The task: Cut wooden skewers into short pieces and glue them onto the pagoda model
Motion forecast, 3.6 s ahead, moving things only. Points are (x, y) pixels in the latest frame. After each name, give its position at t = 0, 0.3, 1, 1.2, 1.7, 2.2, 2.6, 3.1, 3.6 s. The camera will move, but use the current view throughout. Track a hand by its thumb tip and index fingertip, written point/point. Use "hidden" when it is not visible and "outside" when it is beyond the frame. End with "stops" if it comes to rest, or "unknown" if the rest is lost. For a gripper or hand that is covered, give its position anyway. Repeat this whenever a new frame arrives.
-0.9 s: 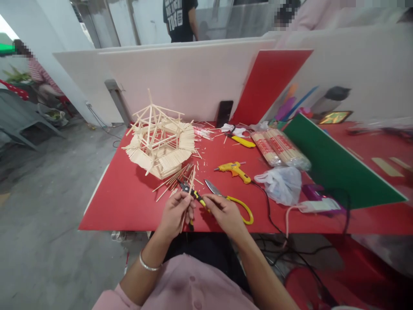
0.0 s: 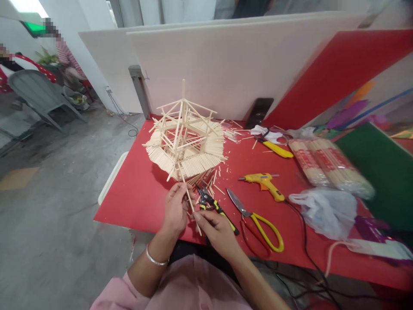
long wooden skewer: (191, 204) (193, 204) (196, 203) (196, 202) (196, 202) (196, 202) (196, 202) (191, 208) (196, 216)
black and yellow cutting pliers: (209, 205) (209, 205) (209, 205) (209, 205) (209, 205) (209, 205) (209, 205) (209, 205) (223, 207)
left hand: (188, 183)/(189, 188) (190, 182)/(191, 188) (191, 179)/(190, 184) (190, 179)/(191, 183) (190, 178)/(190, 184) (190, 178)/(190, 183) (190, 178)/(190, 183) (188, 195)/(191, 199) (201, 203)/(202, 208)
right hand: (195, 214)/(198, 230) (196, 213)/(195, 225) (199, 210)/(195, 217) (200, 210)/(195, 216) (200, 211)/(195, 217) (200, 210)/(195, 217) (200, 209)/(196, 218) (205, 229)/(218, 206) (229, 224)/(228, 206)

